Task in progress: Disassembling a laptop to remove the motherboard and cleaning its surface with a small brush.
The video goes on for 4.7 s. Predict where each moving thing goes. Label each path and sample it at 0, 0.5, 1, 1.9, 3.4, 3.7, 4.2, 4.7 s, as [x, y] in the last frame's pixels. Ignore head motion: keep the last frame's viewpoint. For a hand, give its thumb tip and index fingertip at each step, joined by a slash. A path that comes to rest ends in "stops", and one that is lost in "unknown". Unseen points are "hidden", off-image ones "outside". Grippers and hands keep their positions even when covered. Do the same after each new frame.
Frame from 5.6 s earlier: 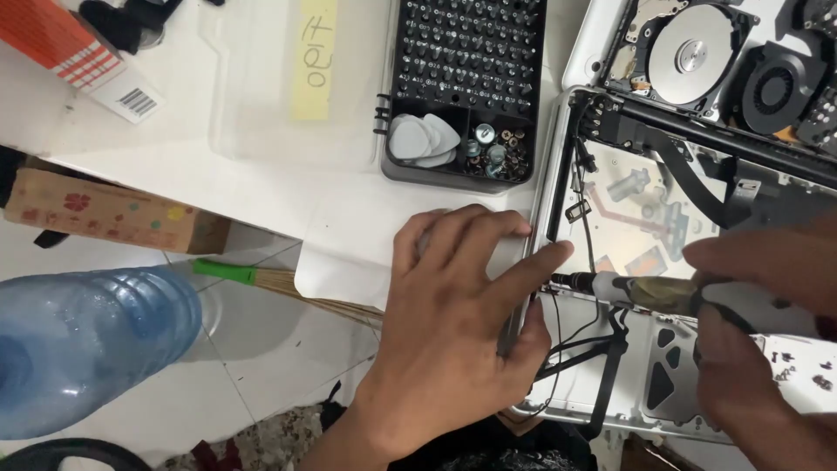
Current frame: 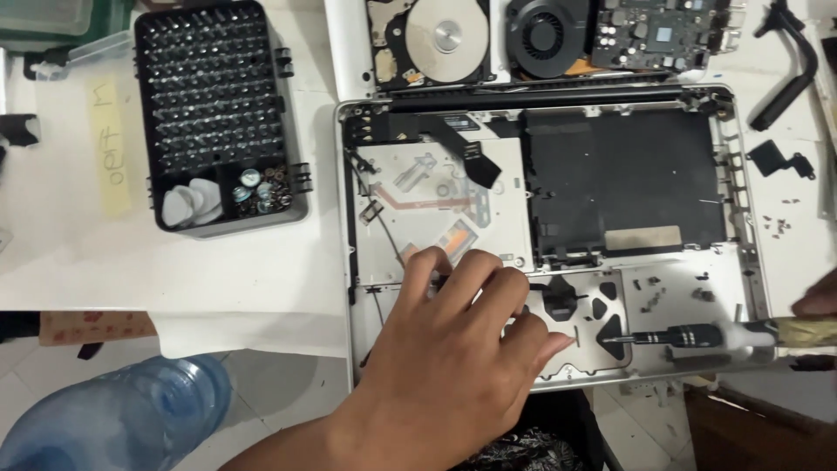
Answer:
grey and black precision screwdriver: hidden [793, 320] [833, 331] outside outside outside outside outside
open silver laptop chassis: [549, 235] [549, 235] [549, 235] [549, 247] [578, 249] [569, 247] [568, 243] [569, 237]
left hand: [564, 340]/[519, 336] [531, 356]/[545, 344] [535, 307]/[527, 300] [513, 274]/[509, 227] [582, 245]/[541, 127] [569, 238]/[531, 137] [546, 239]/[523, 157] [541, 241]/[535, 161]

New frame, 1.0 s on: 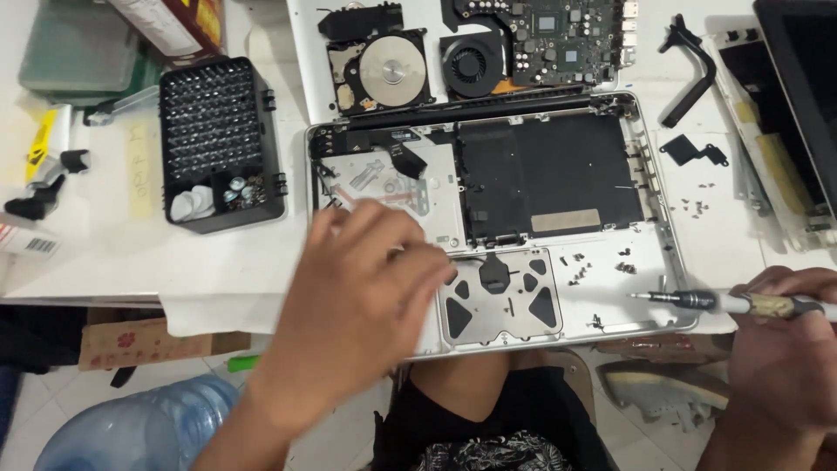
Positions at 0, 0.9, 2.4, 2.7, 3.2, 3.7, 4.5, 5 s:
grey and black precision screwdriver: [766, 306] [698, 81] [668, 2] [668, 4] [678, 12] stops
open silver laptop chassis: [487, 225] [482, 234] [502, 232] [497, 232] [499, 230] [499, 225] [508, 236] [497, 232]
left hand: [443, 267]/[437, 262] [443, 252]/[443, 217] [495, 224]/[458, 134] [490, 221]/[453, 143] [474, 225]/[454, 161] [474, 229]/[465, 164] [451, 256]/[477, 245] [407, 235]/[385, 168]
right hand: [792, 318]/[810, 296] [756, 37]/[782, 34] outside outside outside outside outside outside

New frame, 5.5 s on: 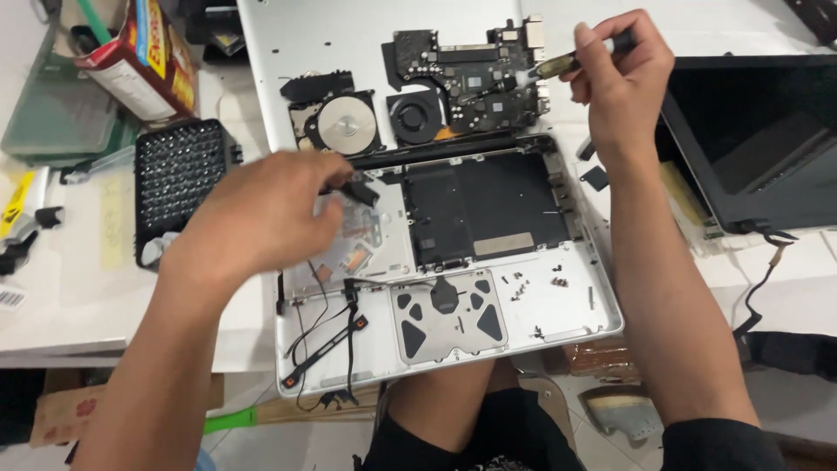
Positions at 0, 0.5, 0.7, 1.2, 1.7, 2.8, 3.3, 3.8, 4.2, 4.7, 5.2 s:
grey and black precision screwdriver: [557, 65] [499, 93] [477, 104] [481, 130] [482, 165] [480, 218] [489, 223] [481, 124] [410, 21] [413, 36] [415, 42]
left hand: [339, 203]/[347, 177] [412, 119]/[411, 97] [396, 125]/[394, 141] [408, 152]/[383, 170] [421, 178]/[403, 192] [433, 204]/[434, 192] [441, 216]/[449, 212] [419, 140]/[429, 130] [355, 66]/[359, 57] [360, 76]/[360, 59] [361, 77]/[363, 60]
right hand: [581, 26]/[589, 43] [511, 84]/[532, 83] [494, 100]/[514, 92] [492, 134]/[481, 119] [488, 180]/[478, 165] [526, 88]/[549, 67] [531, 86]/[545, 77] [537, 67]/[555, 51] [437, 222]/[427, 205] [430, 221]/[429, 218] [410, 208]/[417, 208]

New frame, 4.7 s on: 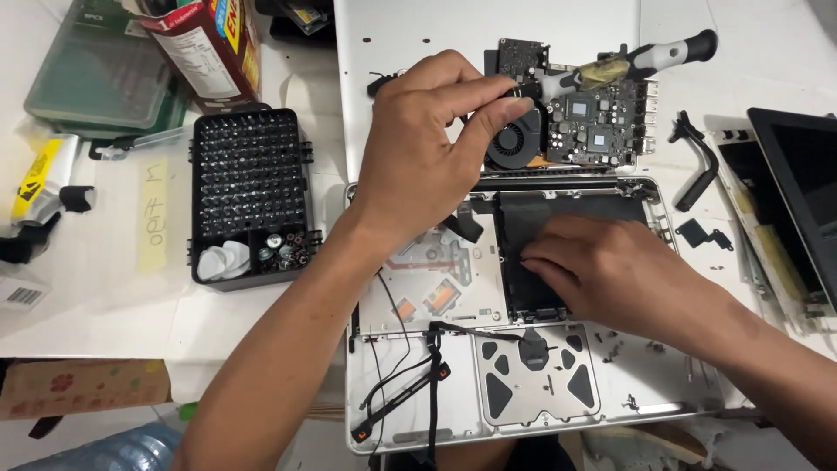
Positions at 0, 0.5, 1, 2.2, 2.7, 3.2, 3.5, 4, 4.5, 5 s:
grey and black precision screwdriver: [604, 71] [609, 79] [545, 90] [522, 82] [527, 77] [531, 79] [530, 72] [558, 95] [550, 89] [544, 88]
thin black plastic bracket: [505, 256] [506, 255] [510, 262] [524, 263] [534, 248] [602, 124] [585, 121] [550, 137] [542, 141] [538, 135]
left hand: [520, 105]/[518, 82] [517, 105]/[515, 82] [508, 97]/[508, 76] [493, 86]/[490, 74] [497, 85]/[489, 70] [490, 86]/[490, 78] [489, 89]/[486, 76] [498, 100]/[493, 78] [497, 95]/[491, 77] [494, 94]/[490, 77]
right hand: [531, 267]/[527, 262] [508, 248]/[510, 247] [511, 242]/[524, 267] [536, 248]/[550, 274] [544, 223]/[547, 210] [606, 112]/[611, 99] [592, 101]/[590, 94] [572, 155]/[559, 142] [556, 177]/[536, 166] [544, 149]/[540, 143]

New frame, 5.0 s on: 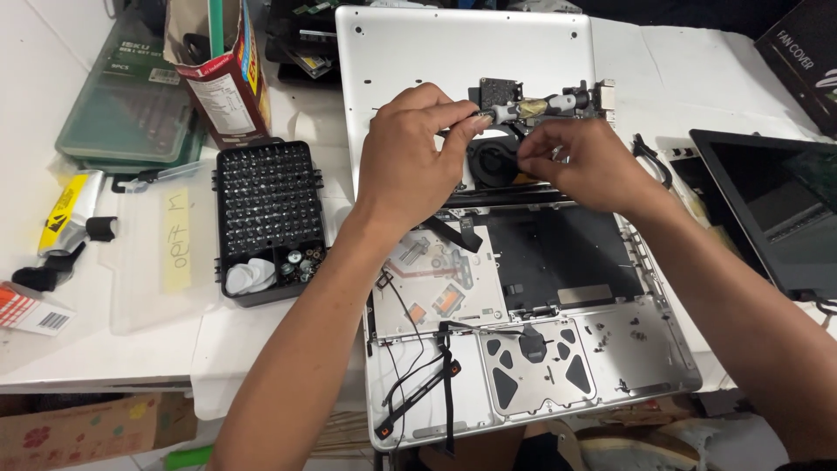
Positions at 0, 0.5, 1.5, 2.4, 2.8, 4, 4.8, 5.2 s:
grey and black precision screwdriver: [531, 107] [530, 110] [588, 247] [576, 269] stops
laptop motherboard: [549, 118] [549, 118] [549, 118] [549, 118] [557, 130] [617, 91] [532, 134] [534, 118]
thin black plastic bracket: [518, 154] [517, 161] [535, 192] stops
left hand: [483, 120]/[477, 107] [481, 120]/[475, 107] [558, 233]/[554, 229] [531, 165]/[520, 166] [526, 163]/[517, 164] [523, 151]/[515, 160] [506, 106]/[477, 126] [508, 136]/[478, 147]
right hand: [524, 166]/[520, 162] [526, 172]/[521, 167] [592, 268]/[579, 238] [606, 121]/[627, 111] [600, 120]/[613, 124] [676, 74]/[674, 87] [566, 195]/[572, 206] [562, 193]/[571, 203]

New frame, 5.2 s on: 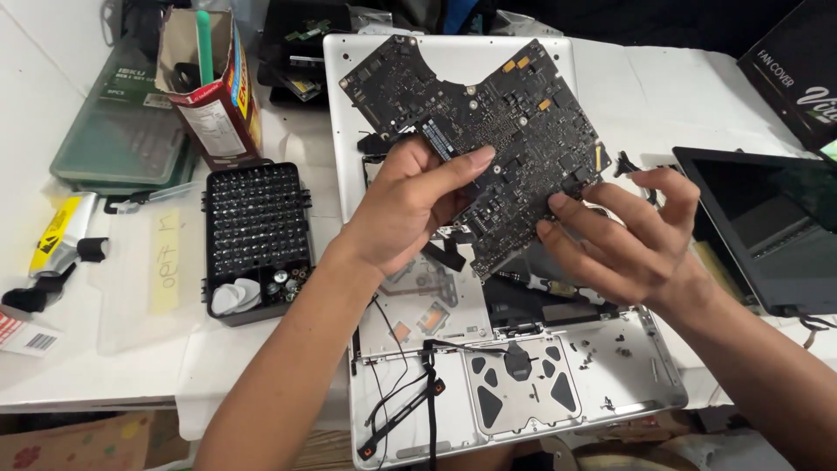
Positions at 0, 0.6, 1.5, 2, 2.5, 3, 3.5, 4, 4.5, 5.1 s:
laptop motherboard: [504, 147] [562, 80] [457, 131] [448, 132] [443, 132] [443, 130] [444, 131] [442, 129] [426, 122] [427, 122]
orange ribbon cable: [538, 186] [538, 186] [538, 186] [527, 192] [526, 193] [534, 187] [537, 177] [556, 134] [522, 169] hidden
left hand: [483, 162]/[454, 172] [479, 147]/[493, 166] [449, 117]/[392, 187] [436, 113]/[398, 168] [434, 111]/[388, 170] [437, 113]/[381, 173] [438, 112]/[392, 168] [435, 112]/[394, 166] [419, 107]/[425, 111] [424, 105]/[382, 159]
right hand: [539, 216]/[547, 225] [651, 75]/[673, 85] [554, 167]/[546, 174] [548, 194]/[541, 188] [547, 199]/[546, 187] [549, 188]/[540, 185] [550, 169]/[539, 168] [574, 90]/[572, 84] [511, 193]/[528, 182] [501, 185]/[525, 142]

